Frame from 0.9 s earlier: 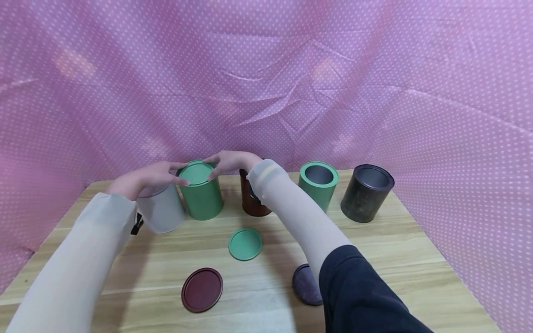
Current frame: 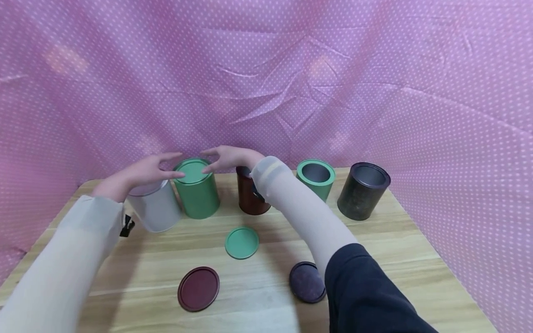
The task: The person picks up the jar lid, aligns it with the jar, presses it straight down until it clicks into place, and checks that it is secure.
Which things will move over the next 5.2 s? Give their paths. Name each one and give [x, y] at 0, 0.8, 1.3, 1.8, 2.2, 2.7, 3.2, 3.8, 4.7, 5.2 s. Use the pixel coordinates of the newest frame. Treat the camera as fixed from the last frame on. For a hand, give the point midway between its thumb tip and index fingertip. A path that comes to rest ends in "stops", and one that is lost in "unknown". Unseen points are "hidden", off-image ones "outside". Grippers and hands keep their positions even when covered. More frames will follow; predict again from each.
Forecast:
left hand: [181, 164] [190, 173] [203, 186] [216, 203] [207, 223] [197, 242] [194, 262] [191, 272] [189, 283] [188, 284]
right hand: [197, 162] [209, 169] [223, 178] [231, 196] unknown

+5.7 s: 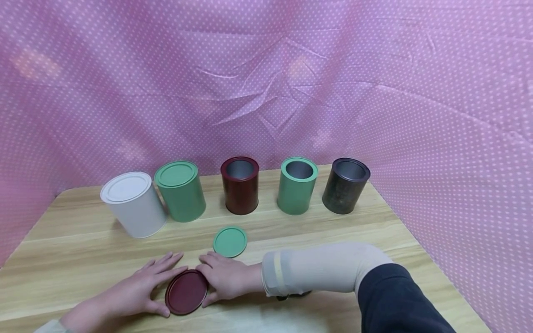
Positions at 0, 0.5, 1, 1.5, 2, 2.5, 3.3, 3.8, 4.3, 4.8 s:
dark red round lid: [187, 291] [187, 291] [187, 289] [185, 285] [185, 281] [187, 282] [189, 269] [191, 258] [199, 242] [205, 225]
left hand: [177, 289] [177, 288] [177, 287] [175, 283] [176, 278] [177, 279] [178, 269] [179, 257] [185, 242] [191, 226]
right hand: [196, 287] [195, 284] [194, 284] [193, 280] [193, 275] [192, 279] [195, 263] [200, 252] [207, 238] [214, 220]

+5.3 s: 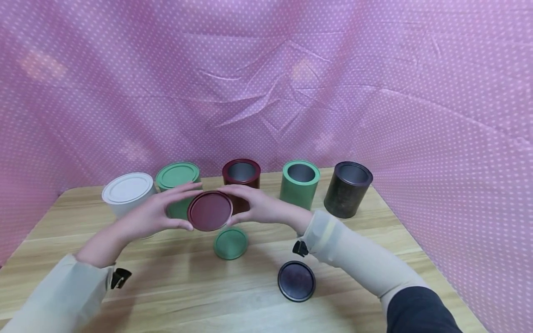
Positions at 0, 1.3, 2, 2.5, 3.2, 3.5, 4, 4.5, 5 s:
dark red round lid: [210, 211] [228, 170] [237, 159] [238, 159] [239, 162] stops
left hand: [196, 210] [215, 169] [224, 156] [227, 157] [228, 160] stops
right hand: [219, 207] [236, 168] [241, 156] [243, 157] [244, 159] stops

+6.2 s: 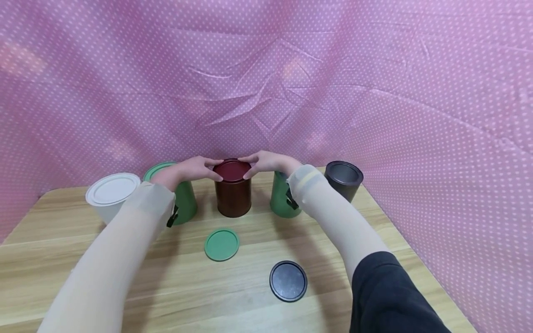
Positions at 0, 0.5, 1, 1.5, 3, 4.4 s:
right hand: [237, 168] [235, 168] [235, 167] [236, 167] [234, 164] [236, 208]

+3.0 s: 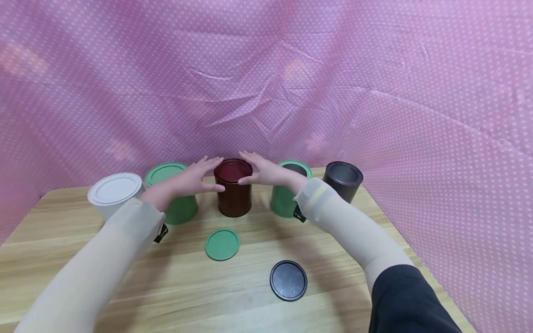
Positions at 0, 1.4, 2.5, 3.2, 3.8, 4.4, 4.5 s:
left hand: [220, 173] [213, 214] [212, 237] [212, 242] [213, 243] unknown
right hand: [235, 166] [238, 209] [233, 237] [228, 242] stops

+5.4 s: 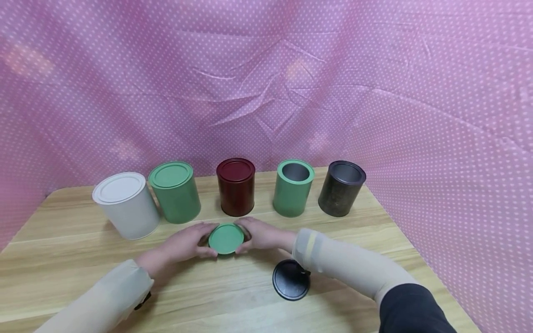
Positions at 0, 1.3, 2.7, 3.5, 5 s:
small green round lid: [227, 239] [243, 225] [284, 190] [297, 173] [296, 167]
left hand: [215, 237] [231, 224] [271, 190] [284, 171] [285, 165]
right hand: [231, 237] [249, 222] [290, 188] [302, 172] [299, 166]

